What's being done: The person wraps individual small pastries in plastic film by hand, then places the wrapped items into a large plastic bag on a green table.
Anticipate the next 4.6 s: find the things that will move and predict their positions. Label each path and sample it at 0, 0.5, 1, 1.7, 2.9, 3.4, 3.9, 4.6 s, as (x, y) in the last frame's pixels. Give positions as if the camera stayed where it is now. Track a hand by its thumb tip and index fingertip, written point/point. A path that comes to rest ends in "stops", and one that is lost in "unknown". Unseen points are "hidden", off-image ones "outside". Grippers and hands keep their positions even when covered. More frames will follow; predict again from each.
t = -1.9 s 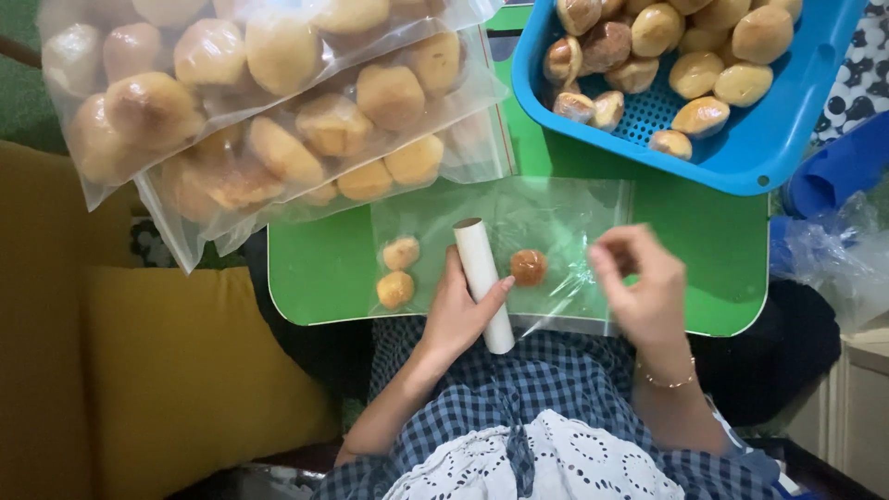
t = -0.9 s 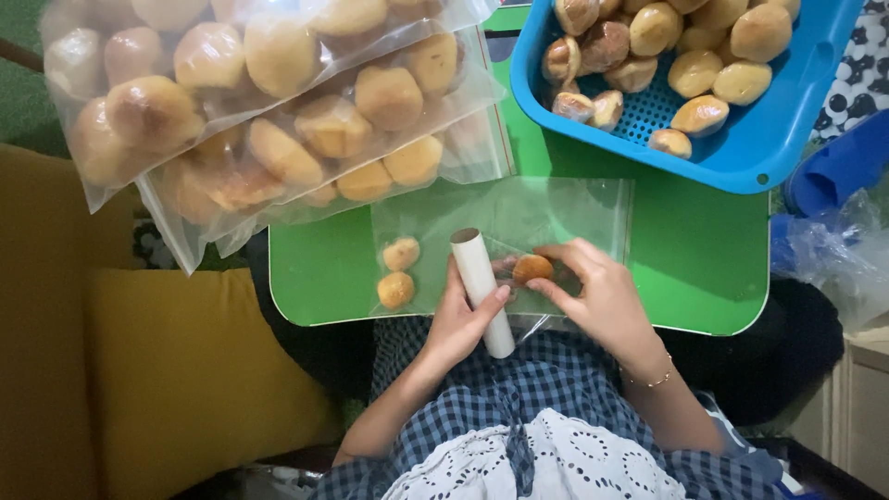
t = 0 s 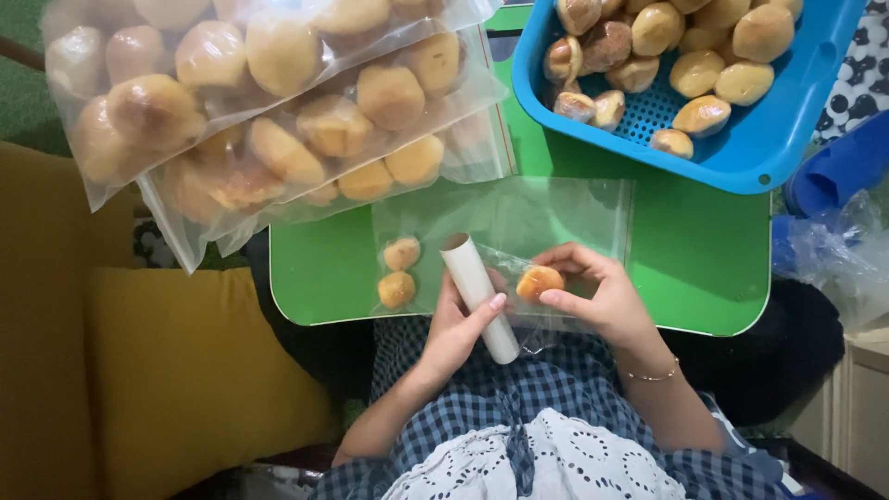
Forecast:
white roll of plastic film: (479, 297) (485, 307) (488, 306) (486, 316) (484, 302) (470, 292) (473, 295) (460, 319)
small golden-brown pastry: (539, 285) (549, 307) (538, 330) (502, 338) (516, 308) (504, 294) (524, 294) (566, 295)
left hand: (503, 295)/(480, 267) (507, 312)/(495, 283) (512, 321)/(502, 284) (495, 300)/(500, 290) (488, 285)/(490, 274) (477, 276)/(474, 264) (490, 287)/(477, 269) (469, 296)/(478, 292)
right hand: (536, 297)/(533, 262) (567, 319)/(541, 286) (560, 350)/(528, 313) (554, 277)/(539, 268) (533, 281)/(534, 275) (506, 328)/(526, 289) (522, 312)/(528, 278) (582, 289)/(564, 280)

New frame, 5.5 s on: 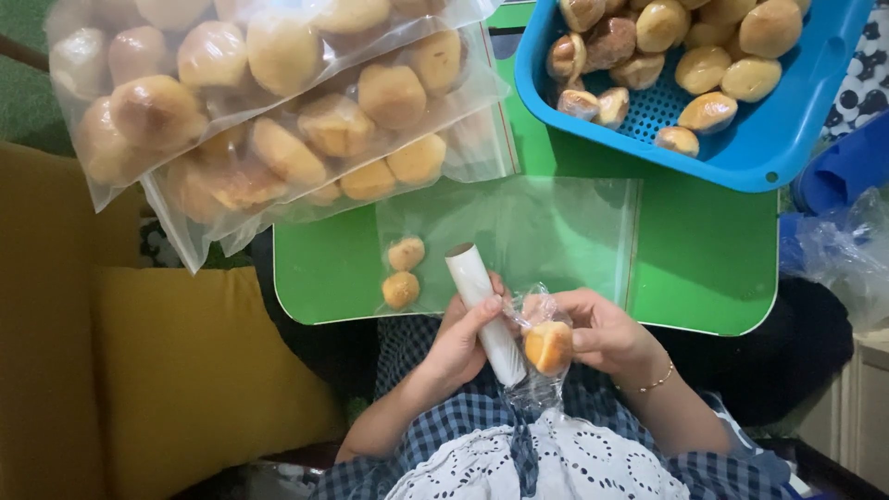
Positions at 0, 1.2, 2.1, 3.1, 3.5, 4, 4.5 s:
small golden-brown pastry: (547, 346) (535, 349) (528, 303) (536, 318) (519, 307) (511, 290) (527, 300)
left hand: (500, 298)/(498, 289) (515, 348)/(518, 276) (523, 317)/(497, 271) (508, 316)/(504, 295) (507, 307)/(501, 276) (517, 304)/(498, 277) (522, 315)/(503, 285)
right hand: (568, 340)/(530, 322) (551, 338)/(530, 324) (519, 330)/(525, 278) (556, 323)/(531, 292) (538, 306)/(533, 278) (510, 334)/(520, 273) (518, 320)/(527, 285)

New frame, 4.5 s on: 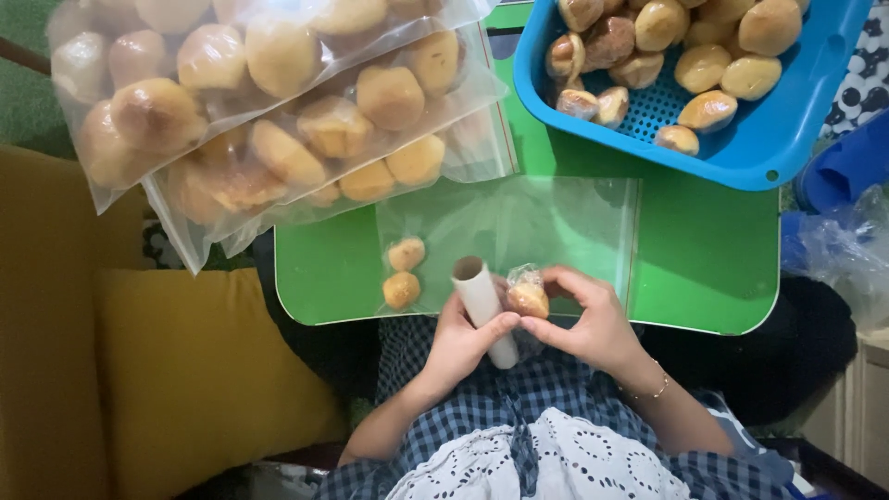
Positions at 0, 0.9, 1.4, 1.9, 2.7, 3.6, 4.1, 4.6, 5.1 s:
white roll of plastic film: (485, 310) (483, 313) (475, 305) (479, 306) (478, 297) (428, 314) (270, 294) (300, 258) (291, 263)
small golden-brown pastry: (528, 300) (536, 318) (526, 299) (541, 296) (530, 295) (532, 395) (575, 380) (505, 340) (506, 327)
left hand: (523, 315)/(504, 285) (522, 321)/(514, 301) (519, 314)/(504, 295) (517, 321)/(497, 292) (493, 296)/(480, 286) (463, 296)/(436, 301) (301, 277)/(247, 257) (326, 258)/(287, 246) (310, 256)/(302, 246)
right hand: (519, 320)/(528, 284) (539, 337)/(526, 295) (539, 319)/(531, 275) (528, 324)/(529, 283) (510, 322)/(520, 296) (522, 437)/(512, 391) (587, 428)/(549, 377) (501, 376)/(494, 338) (502, 360)/(499, 324)

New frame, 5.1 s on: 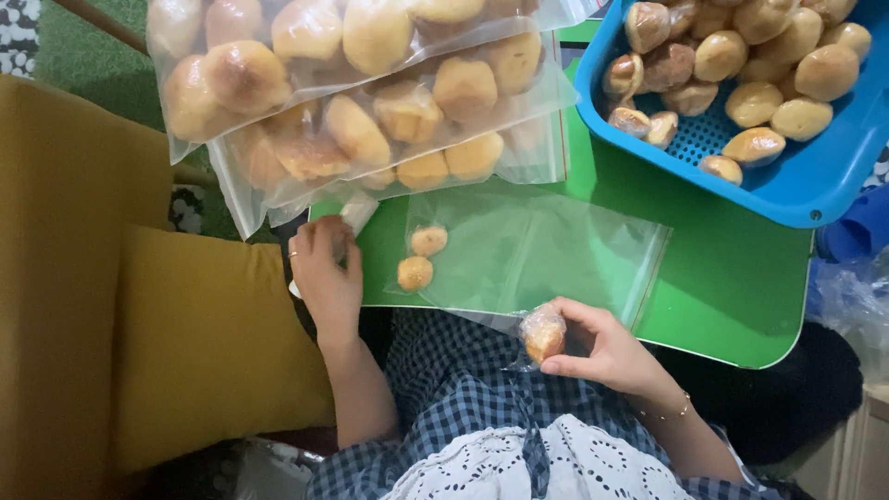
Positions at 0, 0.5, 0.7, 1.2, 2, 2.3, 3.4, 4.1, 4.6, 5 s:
white roll of plastic film: (333, 246) (351, 247) (354, 245) (357, 252) stops
small golden-brown pastry: (543, 336) (543, 326) (551, 315) (558, 299) (544, 299) (546, 305) (550, 330) (556, 348) (563, 351) (565, 358)
left hand: (350, 242)/(346, 231) (390, 261)/(382, 230) (378, 258)/(370, 221) (468, 297)/(463, 257) (545, 321)/(524, 289) (551, 330)/(525, 296) (556, 352)/(556, 313) (563, 370)/(557, 333) (566, 379)/(561, 319) (566, 379)/(564, 322)
right hand: (536, 368)/(536, 333) (536, 358)/(538, 323) (542, 349)/(546, 309) (544, 330)/(558, 290) (550, 319)/(560, 284) (564, 322)/(570, 290) (609, 297)/(611, 310) (574, 286)/(574, 296) (550, 316)/(556, 320) (559, 319)/(566, 331)

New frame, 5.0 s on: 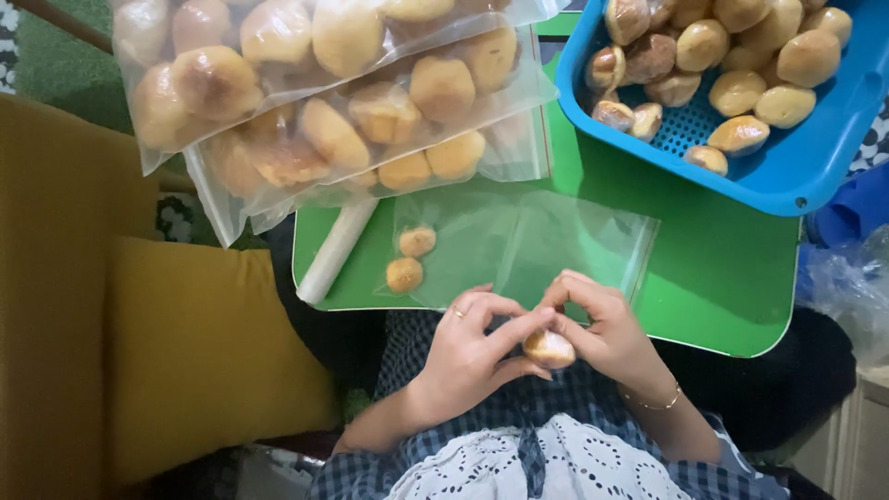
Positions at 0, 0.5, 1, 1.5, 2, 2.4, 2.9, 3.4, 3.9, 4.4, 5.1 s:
small golden-brown pastry: (549, 349) (518, 334) (486, 289) (497, 284) (504, 295) (513, 307) (547, 335) (538, 338) (541, 324) (546, 335) (544, 347)
left hand: (551, 369)/(547, 312) (529, 356)/(524, 314) (488, 310)/(490, 265) (497, 298)/(496, 258) (508, 307)/(512, 273) (519, 324)/(514, 290) (562, 364)/(547, 318) (536, 361)/(537, 317) (534, 340)/(529, 298) (539, 354)/(534, 313) (540, 370)/(552, 321)
right hand: (543, 310)/(550, 322) (558, 292)/(554, 275) (572, 290)/(567, 281) (587, 291)/(574, 279) (560, 280)/(562, 284) (612, 267)/(599, 282) (636, 302)/(627, 302) (594, 267)/(594, 271) (536, 272)/(536, 277) (528, 292)/(554, 247) (512, 310)/(520, 262)

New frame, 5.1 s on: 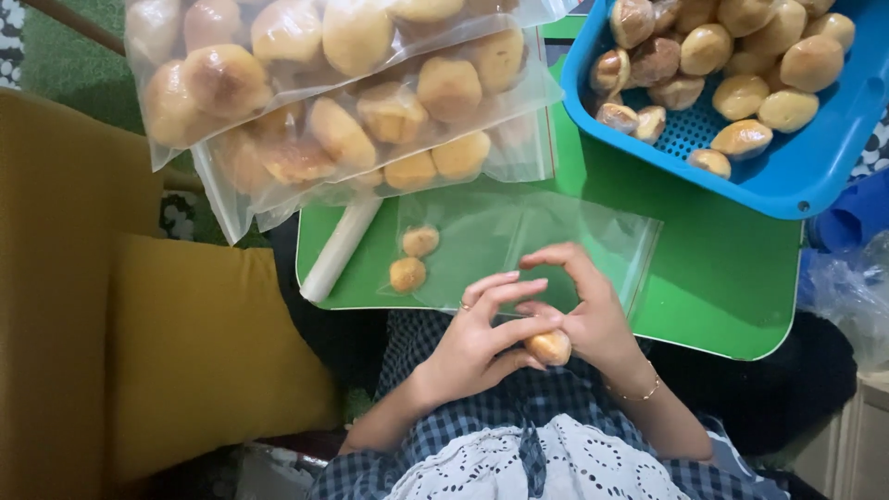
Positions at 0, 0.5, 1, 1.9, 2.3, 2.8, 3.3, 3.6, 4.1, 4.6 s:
small golden-brown pastry: (549, 346) (504, 312) (510, 296) (544, 300) (545, 289) (517, 296) (531, 305) (531, 296) (660, 316) (659, 308)
left hand: (544, 368)/(557, 320) (514, 333)/(501, 288) (516, 316)/(510, 262) (505, 313)/(503, 272) (535, 332)/(521, 264) (529, 318)/(513, 259) (543, 330)/(525, 272) (538, 319)/(525, 258) (549, 361)/(559, 293) (559, 342)/(555, 283)
right hand: (516, 309)/(525, 261) (508, 328)/(508, 295) (536, 309)/(544, 270) (519, 317)/(535, 278) (529, 298)/(540, 271) (508, 308)/(511, 281) (518, 312)/(521, 283) (535, 311)/(521, 285) (647, 330)/(638, 305) (642, 319)/(628, 288)

